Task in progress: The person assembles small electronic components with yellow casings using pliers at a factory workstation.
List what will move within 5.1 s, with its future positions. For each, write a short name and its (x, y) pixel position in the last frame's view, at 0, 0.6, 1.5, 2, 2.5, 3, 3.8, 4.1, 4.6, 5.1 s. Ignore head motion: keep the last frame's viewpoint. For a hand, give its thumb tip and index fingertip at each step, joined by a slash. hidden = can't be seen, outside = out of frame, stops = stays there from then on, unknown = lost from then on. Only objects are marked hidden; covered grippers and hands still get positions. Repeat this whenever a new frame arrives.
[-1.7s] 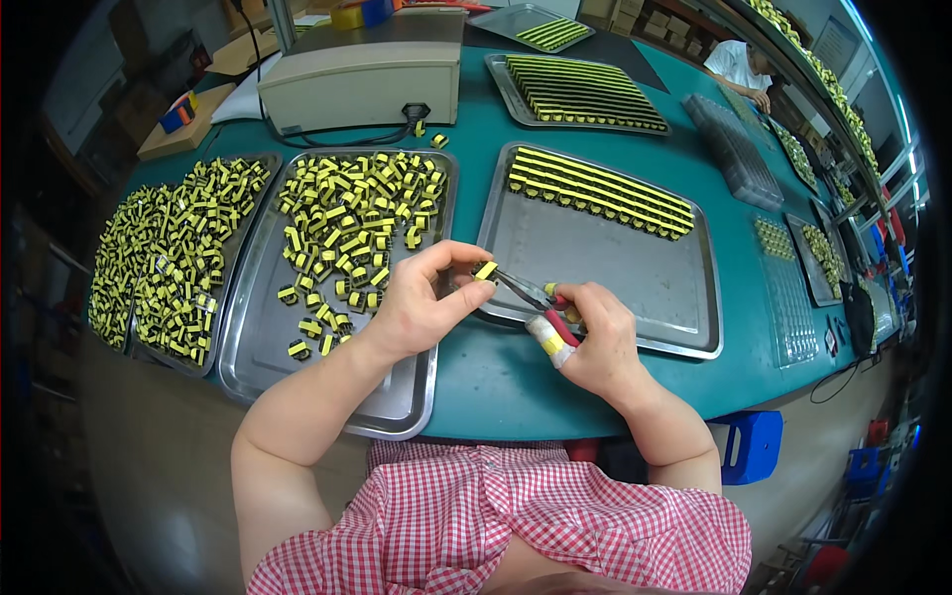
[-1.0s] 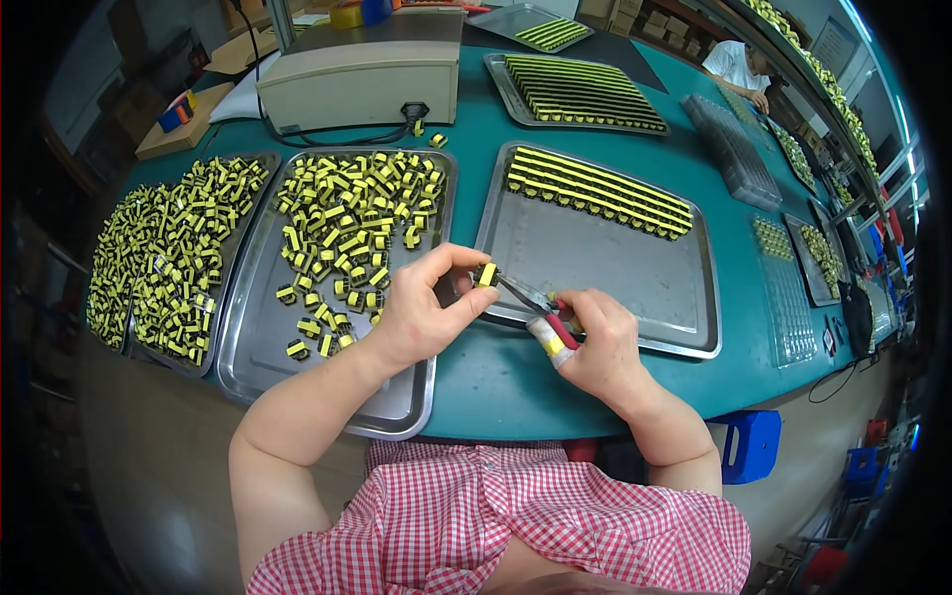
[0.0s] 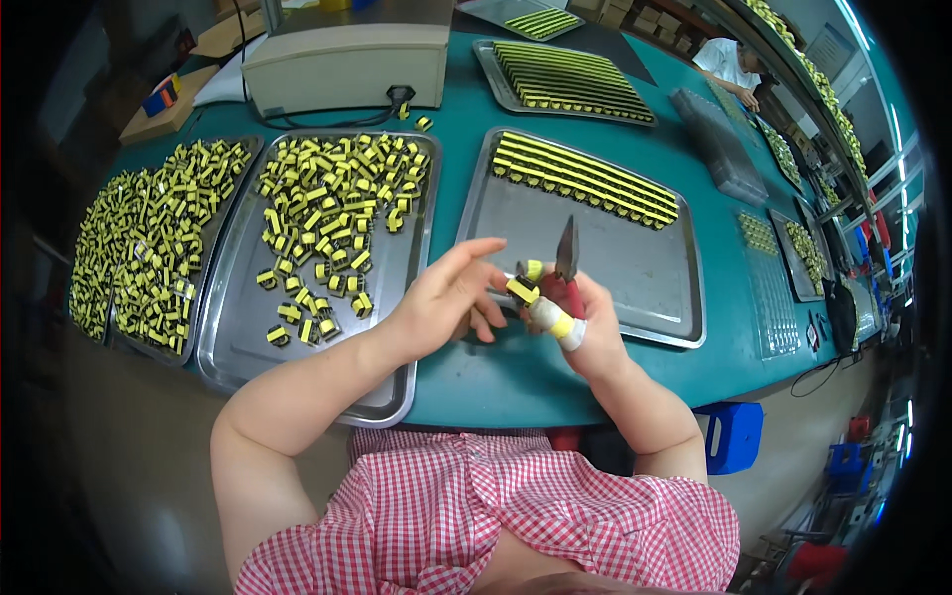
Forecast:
red-handled needle-nose pliers: (565, 274) (508, 356) (482, 367) (529, 314) (677, 229) (678, 237) (674, 228) (673, 218) (673, 218) (652, 196)
small yellow and black component: (522, 290) (487, 324) (478, 333) (551, 285) hidden hidden (669, 236) (667, 228) stops
small flat metal plate: hidden (465, 332) (463, 343) (411, 280) (418, 292) (418, 292) (418, 295) (418, 295) hidden hidden
left hand: (482, 269)/(502, 247) (464, 258)/(514, 249) (476, 269)/(526, 261) (415, 216)/(449, 216) (438, 227)/(456, 230) (440, 228)/(458, 234) unknown
right hand: (532, 303)/(525, 274) (511, 339)/(514, 313) (497, 351)/(495, 321) (547, 307)/(560, 268) (671, 242)/(684, 237) (667, 250)/(684, 238) (672, 242)/(676, 233) (672, 233)/(678, 224) (675, 228)/(680, 217) (637, 203)/(648, 190)

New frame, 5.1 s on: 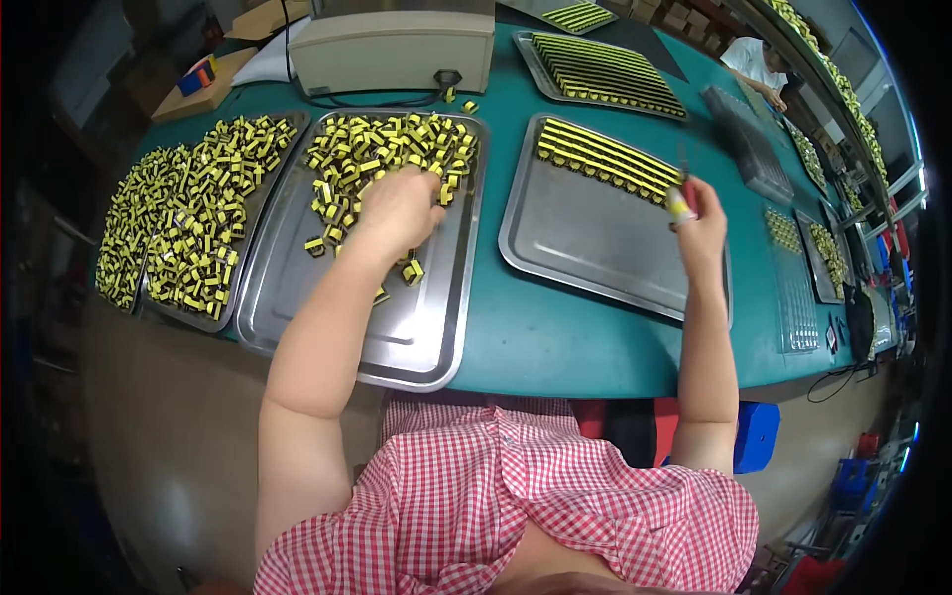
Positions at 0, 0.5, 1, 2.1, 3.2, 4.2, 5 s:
red-handled needle-nose pliers: (687, 186) (589, 239) (571, 262) (586, 260) (580, 265) (590, 263) (579, 263)
small yellow and black component: (445, 195) (466, 185) (557, 258) (530, 229) stops
left hand: (439, 214)/(434, 192) (469, 196)/(458, 182) (535, 257)/(538, 247) (521, 241)/(527, 219) (526, 248)/(525, 215) (529, 245)/(525, 219) (526, 253)/(522, 221)
right hand: (673, 192)/(683, 180) (579, 251)/(592, 217) (552, 281)/(563, 242) (575, 272)/(597, 245) (579, 278)/(599, 248) stops

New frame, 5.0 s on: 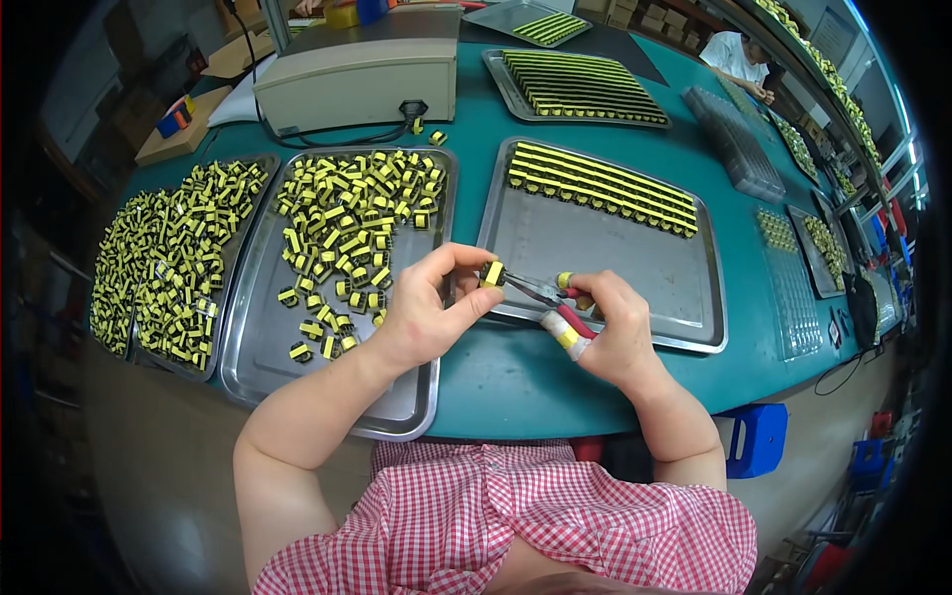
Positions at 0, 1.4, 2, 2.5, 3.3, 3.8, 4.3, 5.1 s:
red-handled needle-nose pliers: (552, 300) (552, 303) (551, 303) (550, 304) (552, 307) (565, 281) (584, 290) (533, 379)
small yellow and black component: (491, 274) (494, 274) (494, 274) (492, 274) (491, 273) (523, 294) (541, 306) (514, 347)
left hand: (494, 297)/(489, 263) (488, 280)/(498, 259) (494, 294)/(495, 261) (492, 297)/(487, 264) (492, 295)/(485, 266) (517, 313)/(525, 272) (507, 295)/(518, 264) (483, 280)/(532, 269)
right hand: (552, 317)/(572, 285) (549, 321)/(570, 292) (546, 320)/(564, 289) (558, 315)/(572, 285) (552, 318)/(569, 294) (559, 304)/(528, 296) (549, 322)/(548, 286) (531, 358)/(531, 332)

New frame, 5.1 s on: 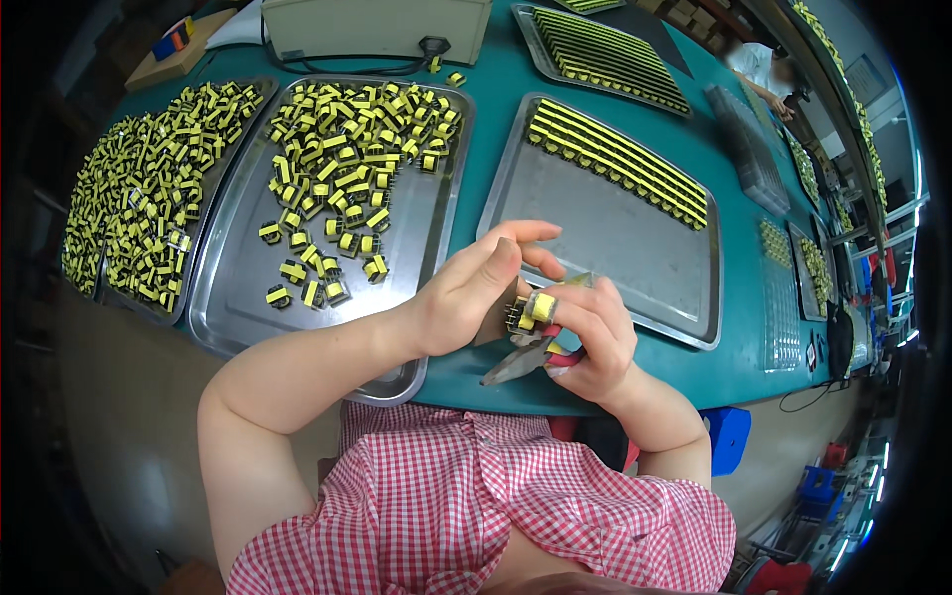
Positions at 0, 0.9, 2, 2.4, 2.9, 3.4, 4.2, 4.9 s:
red-handled needle-nose pliers: (538, 353) (516, 351) (515, 357) (518, 349) (507, 328) (572, 163) (555, 153) (542, 139)
small yellow and black component: (522, 315) (513, 316) (506, 322) (505, 319) (503, 305) hidden hidden hidden
small flat metal plate: (495, 317) (492, 330) (487, 328) (491, 326) (448, 274) (402, 217) hidden hidden
left hand: (505, 237)/(552, 233) (515, 252)/(559, 242) (508, 235)/(556, 254) (513, 238)/(559, 256) (507, 222)/(544, 233) (411, 124)/(442, 132) (415, 148)/(430, 156) (404, 148)/(413, 153)
right hand: (536, 328)/(546, 302) (526, 333)/(532, 302) (523, 338)/(525, 309) (524, 331)/(525, 306) (518, 316)/(519, 290) (556, 183)/(571, 164) (551, 172)/(567, 148) (543, 156)/(557, 134)

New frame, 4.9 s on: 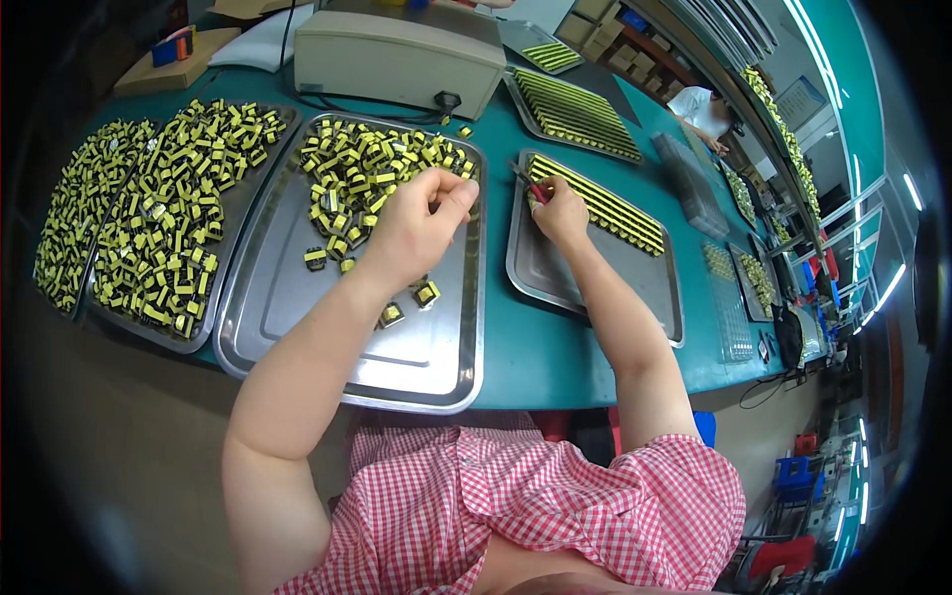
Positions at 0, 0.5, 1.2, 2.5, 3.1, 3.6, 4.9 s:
red-handled needle-nose pliers: (534, 187) (562, 234) (506, 280) (546, 273) (544, 275) (547, 276) (554, 282)
small yellow and black component: (425, 293) (456, 293) (496, 292) (498, 248) (494, 246) (495, 247) (501, 254)
left hand: (473, 188)/(469, 193) (428, 307)/(425, 281) (498, 304)/(507, 275) (497, 266)/(498, 231) (497, 268)/(496, 233) (498, 269)/(494, 238) (498, 275)/(498, 246)
right hand: (535, 201)/(546, 183) (548, 244)/(561, 222) (500, 302)/(500, 276) (544, 284)/(566, 261) (545, 288)/(567, 263) (546, 289)/(568, 261) (552, 293)/(570, 267)

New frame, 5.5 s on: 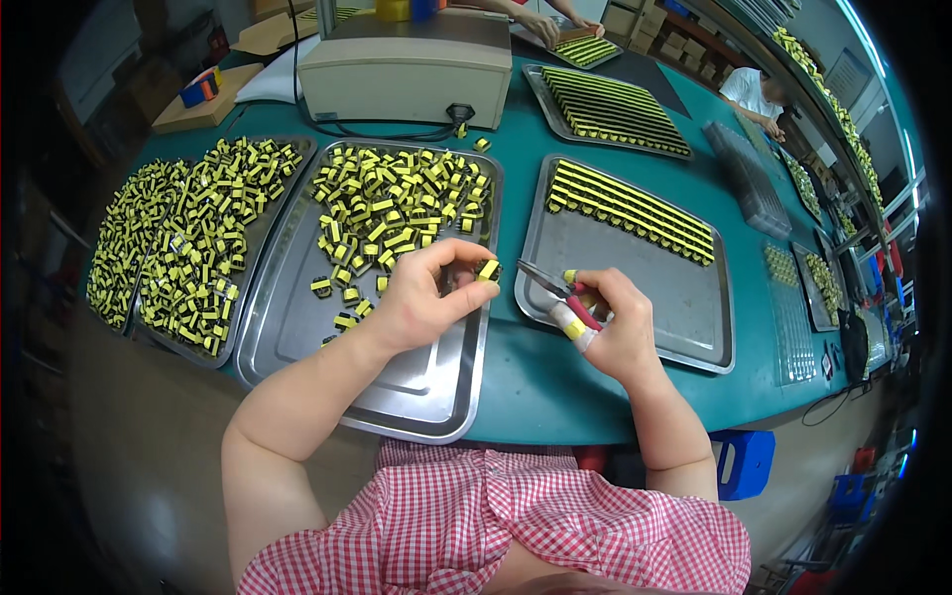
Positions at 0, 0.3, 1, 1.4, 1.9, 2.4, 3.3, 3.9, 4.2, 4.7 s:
red-handled needle-nose pliers: (565, 296) (554, 300) (554, 303) (560, 305) (550, 302) (548, 302) (545, 304) (550, 284) (547, 289) (568, 310)
small yellow and black component: (489, 271) (492, 274) (493, 281) (496, 286) (490, 277) (489, 276) (490, 279) (504, 295) (521, 315) (532, 312)
left hand: (489, 295)/(490, 265) (490, 297)/(490, 265) (494, 303)/(492, 272) (495, 307)/(493, 275) (486, 284)/(498, 263) (484, 285)/(496, 266) (495, 300)/(490, 271) (500, 313)/(505, 277) (508, 332)/(527, 298) (480, 258)/(511, 258)

